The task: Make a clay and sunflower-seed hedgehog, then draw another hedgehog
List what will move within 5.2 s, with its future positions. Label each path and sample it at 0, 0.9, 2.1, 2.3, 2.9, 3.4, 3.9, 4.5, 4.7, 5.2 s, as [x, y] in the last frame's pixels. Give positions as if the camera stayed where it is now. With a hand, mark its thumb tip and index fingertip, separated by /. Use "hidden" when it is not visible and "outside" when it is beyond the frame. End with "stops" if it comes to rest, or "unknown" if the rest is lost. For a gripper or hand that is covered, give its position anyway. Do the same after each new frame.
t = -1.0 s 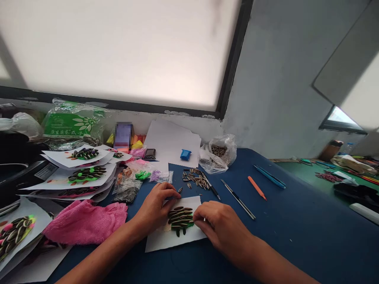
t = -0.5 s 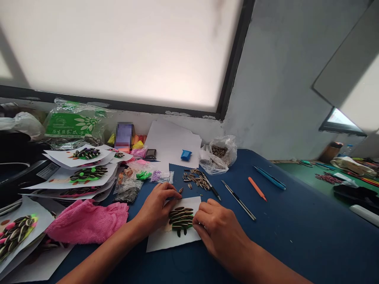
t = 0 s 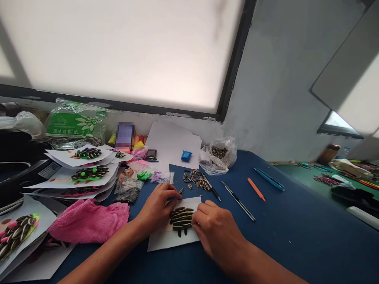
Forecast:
striped sunflower seed: [181, 191] [181, 191] [191, 192] [198, 204] [196, 213] [193, 213] [191, 213] [191, 215] stops
left hand: [177, 198]/[183, 201] [177, 198]/[183, 201] [177, 199]/[180, 203] [176, 195]/[180, 200] [174, 201]/[186, 205] [172, 205]/[187, 209] [171, 202]/[186, 208] [174, 200]/[189, 209] [175, 203]/[190, 209] [176, 204]/[190, 210]
right hand: [196, 219]/[197, 232] [203, 206]/[203, 214] [194, 193]/[190, 196] [201, 203]/[198, 207] [202, 214]/[200, 217] [200, 215]/[197, 219] [198, 216]/[194, 221] [197, 217]/[195, 224] [199, 217]/[195, 222] [200, 217]/[199, 222]

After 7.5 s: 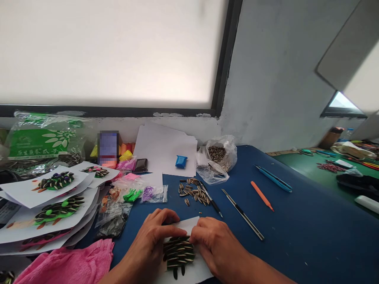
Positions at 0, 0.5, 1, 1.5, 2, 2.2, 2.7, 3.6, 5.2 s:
striped sunflower seed: hidden hidden [201, 198] [199, 214] [196, 246] [194, 247] [193, 249] [194, 249] hidden
left hand: [170, 231]/[188, 236] [169, 231]/[188, 237] [167, 228]/[186, 223] [166, 228]/[186, 224] [165, 228]/[186, 225] [167, 228]/[186, 225] [167, 229]/[187, 231] [171, 238]/[185, 222] [167, 229]/[181, 226]
right hand: [195, 239]/[193, 252] [194, 241]/[191, 252] [206, 201]/[202, 202] [203, 214]/[198, 218] [203, 245]/[197, 252] [202, 247]/[197, 253] [199, 246]/[198, 257] [208, 241]/[201, 246] unknown

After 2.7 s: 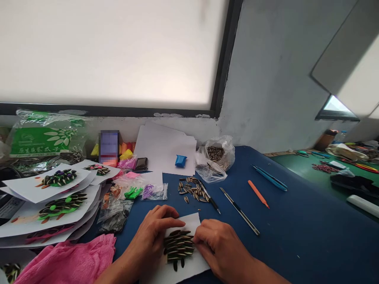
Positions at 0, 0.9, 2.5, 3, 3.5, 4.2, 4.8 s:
left hand: [167, 225]/[186, 227] [171, 233]/[184, 218] [168, 224]/[181, 221] [174, 228]/[182, 222] [173, 233]/[182, 221] [176, 234]/[188, 219] [167, 213]/[176, 205]
right hand: [197, 240]/[197, 251] [207, 236]/[199, 240] unknown

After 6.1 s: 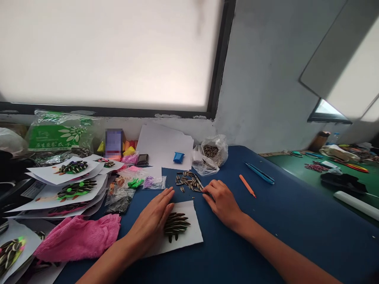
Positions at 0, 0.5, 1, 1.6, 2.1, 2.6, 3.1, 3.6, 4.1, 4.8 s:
striped sunflower seed: hidden [195, 188] [194, 216] [190, 224] [187, 224] stops
right hand: [205, 194]/[201, 193] [198, 187]/[197, 190] [199, 214]/[198, 219] [198, 222]/[194, 229] [193, 223]/[191, 230] [190, 223]/[192, 233] [191, 224]/[191, 232] [192, 225]/[191, 235] [195, 213]/[198, 223] [192, 225]/[194, 234]

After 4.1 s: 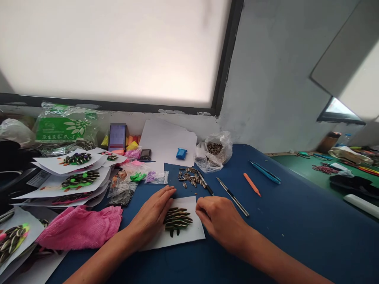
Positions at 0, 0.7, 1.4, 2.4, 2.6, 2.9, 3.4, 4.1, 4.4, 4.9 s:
small clear bag of purple clay: [156, 177] [156, 177] [156, 177] [156, 177] [156, 177] [156, 177] [156, 177] [156, 177] [163, 183] [166, 184]
left hand: [171, 199]/[176, 191] [171, 200]/[176, 191] [170, 199]/[176, 189] [153, 183]/[160, 184] [156, 186]/[162, 187] [154, 187]/[159, 185] [150, 181]/[154, 179] [146, 188]/[154, 177] [144, 186]/[151, 177] [156, 179]/[160, 183]
right hand: [198, 209]/[201, 219] [195, 221]/[196, 230] [179, 222]/[173, 203] [198, 205]/[187, 192] [198, 207]/[188, 193] [199, 208]/[188, 194] unknown

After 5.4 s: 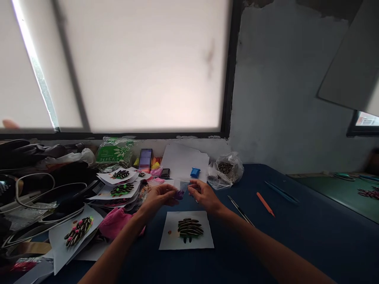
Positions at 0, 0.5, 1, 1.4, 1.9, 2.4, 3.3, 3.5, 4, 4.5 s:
small clear bag of purple clay: [182, 190] [181, 196] [181, 202] [183, 201] [185, 199] stops
left hand: [179, 190]/[177, 193] [183, 195]/[181, 197] [185, 195]/[181, 204] [184, 192]/[183, 195] [189, 192]/[185, 203] [188, 196]/[183, 205] [186, 191]/[187, 197] [186, 192]/[184, 194] [186, 194]/[182, 198] [187, 195]/[182, 199]
right hand: [188, 186]/[186, 180] [190, 188]/[188, 199] [188, 197]/[189, 205] [186, 203]/[191, 205] [186, 195]/[193, 201] [191, 199]/[190, 205] [190, 197]/[185, 202] [190, 200]/[186, 203] [192, 197]/[185, 201] [193, 197]/[187, 205]

